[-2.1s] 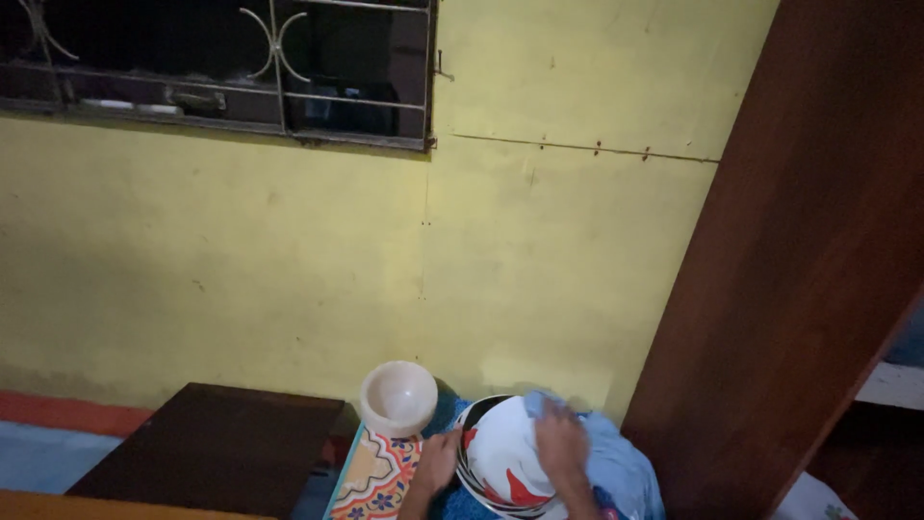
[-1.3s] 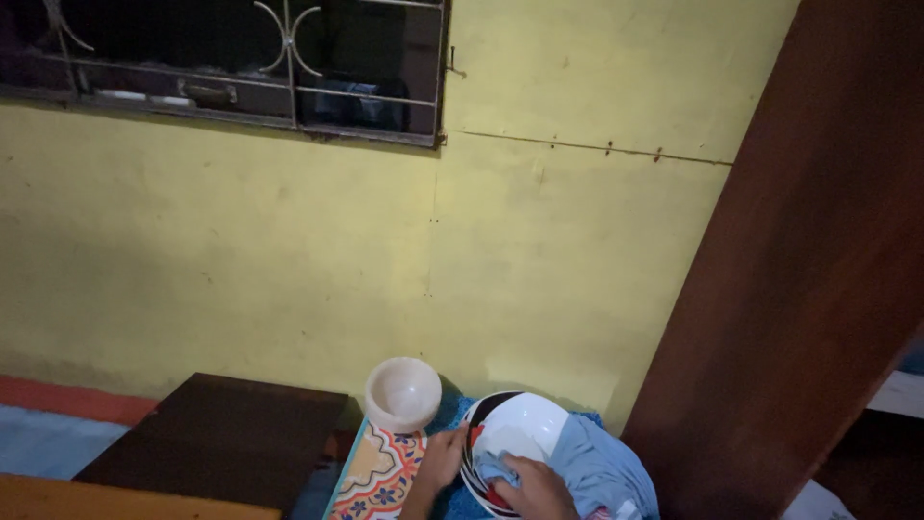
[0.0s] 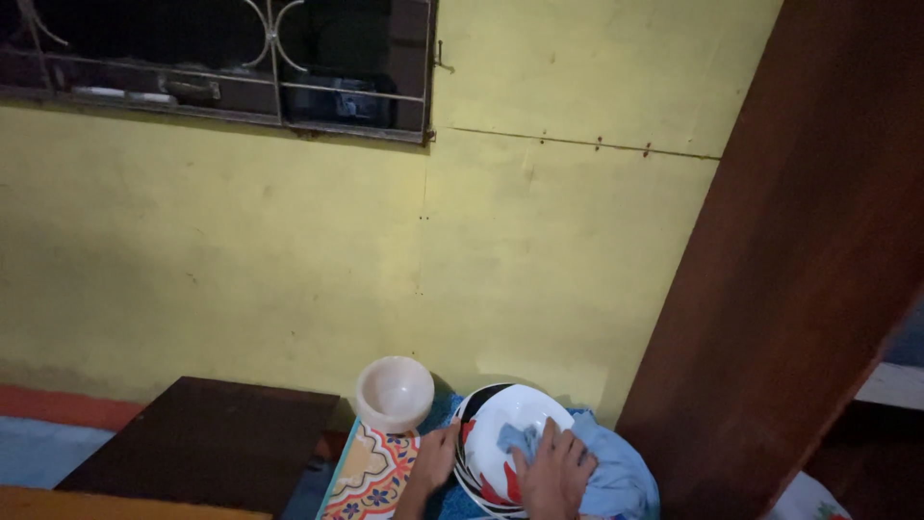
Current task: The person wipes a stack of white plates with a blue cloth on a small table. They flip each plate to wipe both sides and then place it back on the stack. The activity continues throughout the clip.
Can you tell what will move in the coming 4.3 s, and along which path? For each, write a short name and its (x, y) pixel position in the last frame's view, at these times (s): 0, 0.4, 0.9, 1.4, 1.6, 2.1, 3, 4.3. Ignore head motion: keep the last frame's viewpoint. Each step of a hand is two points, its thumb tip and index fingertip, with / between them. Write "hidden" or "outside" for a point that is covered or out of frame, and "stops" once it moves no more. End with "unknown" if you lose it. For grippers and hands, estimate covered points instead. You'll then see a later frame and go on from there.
light blue cloth: (609, 468) (588, 463) (605, 463) (601, 458) (609, 460) (606, 457) (601, 457) (615, 459)
left hand: (455, 421)/(459, 446) (457, 423)/(460, 445) (457, 425)/(460, 449) (457, 422)/(457, 444) (458, 422)/(459, 439) (464, 428)/(457, 451) (465, 426)/(462, 442) (467, 440)/(471, 429)
right hand: (515, 447)/(554, 422) (501, 484)/(502, 450) (526, 465)/(535, 440) (525, 466)/(521, 446) (547, 458)/(547, 437) (536, 452)/(528, 433) (520, 463)/(508, 444) (564, 439)/(573, 414)

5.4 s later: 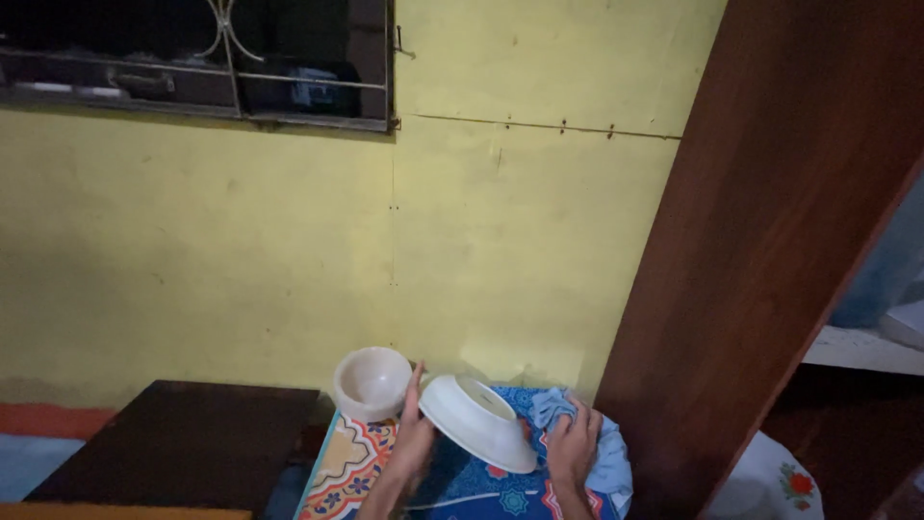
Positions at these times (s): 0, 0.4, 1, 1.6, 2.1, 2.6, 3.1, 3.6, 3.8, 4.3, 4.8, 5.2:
white deep plate with red and black pattern: (478, 423) (476, 430) (488, 440) (494, 434) (491, 441) (489, 436) (491, 434) (485, 440) (479, 435) (475, 437) (479, 435) (488, 435)
light blue cloth: (598, 442) (603, 442) (596, 443) (553, 448) (588, 448) (577, 485) (591, 470) (581, 472) (581, 467) (576, 462) (589, 462) (569, 472)
left hand: (440, 404)/(422, 366) (425, 403)/(415, 377) (428, 409)/(429, 415) (430, 418)/(439, 424) (428, 416)/(436, 428) (428, 415)/(432, 424) (432, 416)/(437, 424) (416, 406)/(432, 423) (416, 411)/(428, 423) (414, 415)/(426, 425) stops
right hand: (566, 417)/(570, 398) (564, 415)/(566, 398) (543, 423)/(552, 422) (444, 407)/(446, 404) (521, 387)/(530, 396) (465, 470)/(472, 461) (518, 395)/(527, 389) (464, 437)/(473, 421) (467, 418)/(473, 401) (489, 386)/(499, 379) (514, 434)/(528, 413) (448, 450)/(446, 418)

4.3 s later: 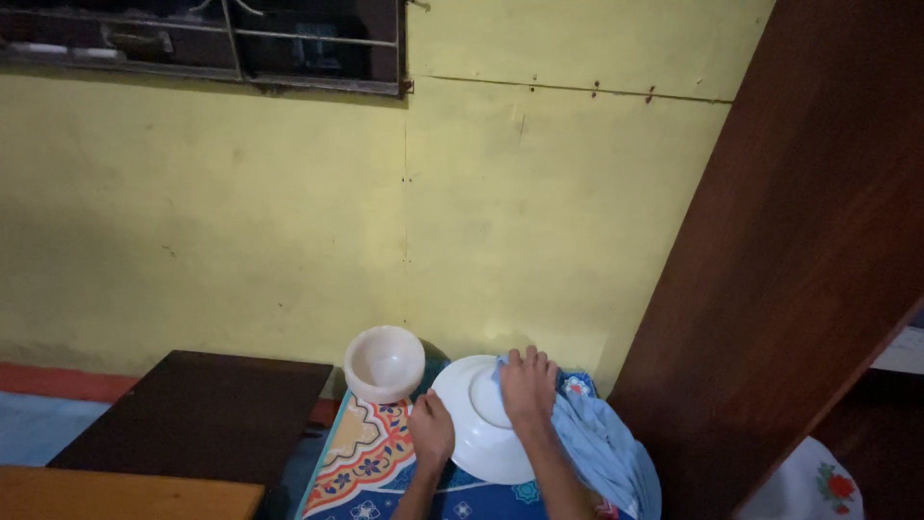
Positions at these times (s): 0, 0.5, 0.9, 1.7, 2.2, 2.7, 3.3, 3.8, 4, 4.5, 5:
light blue cloth: (595, 445) (608, 446) (588, 456) (603, 438) (626, 456) (615, 459) (544, 428) (496, 432) (556, 460) (550, 447) (541, 444)
left hand: (431, 392)/(442, 402) (432, 391)/(443, 402) (437, 395)/(446, 399) (441, 398)/(448, 405) (440, 396)/(449, 404) (438, 394)/(448, 405) (441, 395)/(447, 404) (439, 394)/(445, 401) (453, 411)/(446, 400) (441, 399)/(447, 407) (442, 401)/(449, 411)
right hand: (507, 365)/(517, 359) (532, 415)/(547, 393) (464, 429)/(463, 396) (536, 368)/(537, 364) (557, 416)/(567, 414) (525, 443)/(534, 438) (549, 386)/(538, 389) (477, 391)/(491, 375) (454, 427)/(453, 404) (470, 378)/(475, 381) (549, 396)/(557, 410)

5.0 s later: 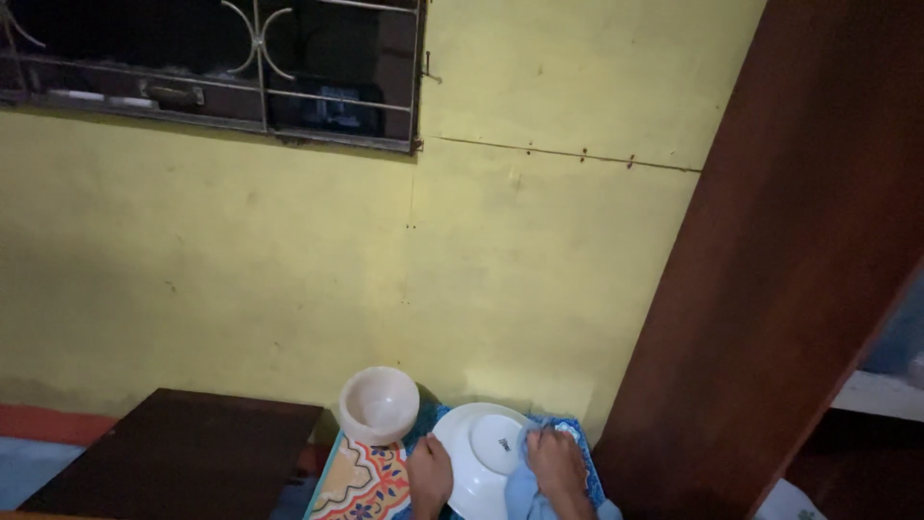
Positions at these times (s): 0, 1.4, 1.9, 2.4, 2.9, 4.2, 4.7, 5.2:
light blue cloth: (527, 484) (508, 492) (493, 493) (496, 503) (505, 486) (493, 482) (521, 479) (512, 485)
right hand: (535, 434)/(542, 449) (504, 439)/(521, 436) (490, 448)/(494, 437) (482, 469)/(481, 449) (491, 427)/(504, 412) (466, 416)/(474, 418) (530, 424)/(532, 440) (529, 482)/(531, 468)

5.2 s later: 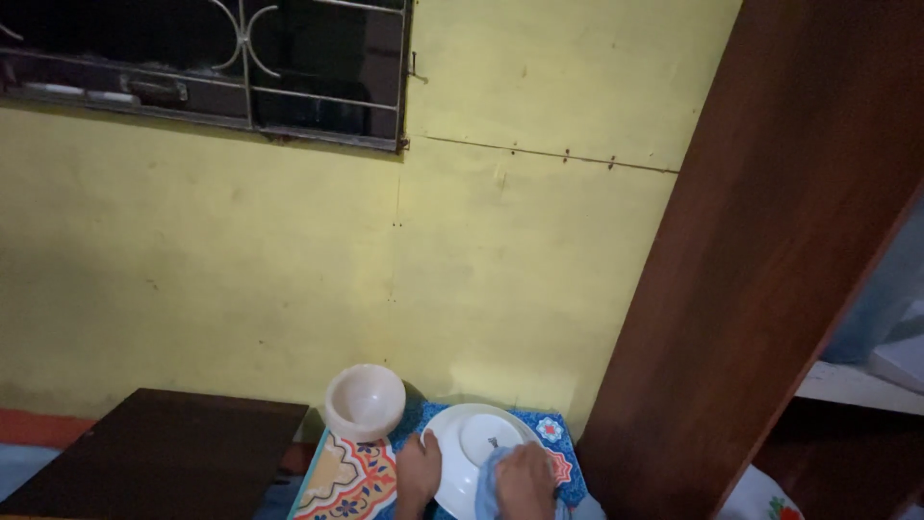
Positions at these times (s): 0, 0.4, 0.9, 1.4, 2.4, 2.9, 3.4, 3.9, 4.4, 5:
light blue cloth: (495, 480) (516, 485) (516, 464) (506, 459) (513, 486) (467, 454) (470, 472) (504, 465) (507, 471) (493, 456)
right hand: (512, 477)/(514, 462) (441, 446)/(448, 423) (462, 404)/(469, 407) (499, 393)/(516, 402) (517, 453)/(540, 464) (454, 475)/(457, 455) (445, 435)/(444, 418) (496, 407)/(510, 407) (512, 420)/(531, 426) (485, 456)/(502, 442)

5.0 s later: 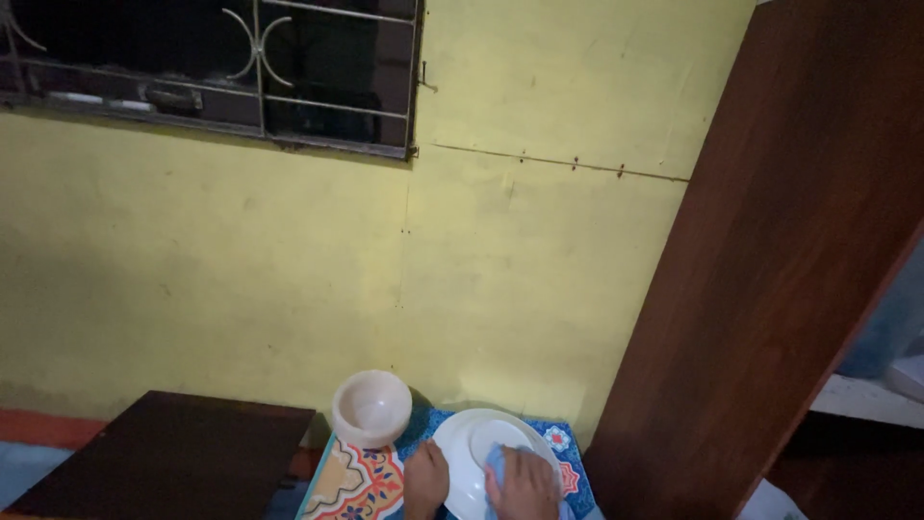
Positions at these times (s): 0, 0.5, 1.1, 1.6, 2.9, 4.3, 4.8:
light blue cloth: (500, 467) (478, 468) (504, 485) (509, 487) (494, 479) (485, 508) (515, 489)
right hand: (492, 467)/(509, 453) (462, 455)/(465, 428) (501, 421)/(517, 419) (521, 439)/(541, 450) (478, 415)/(494, 414) (447, 461)/(450, 446) (521, 433)/(537, 434)

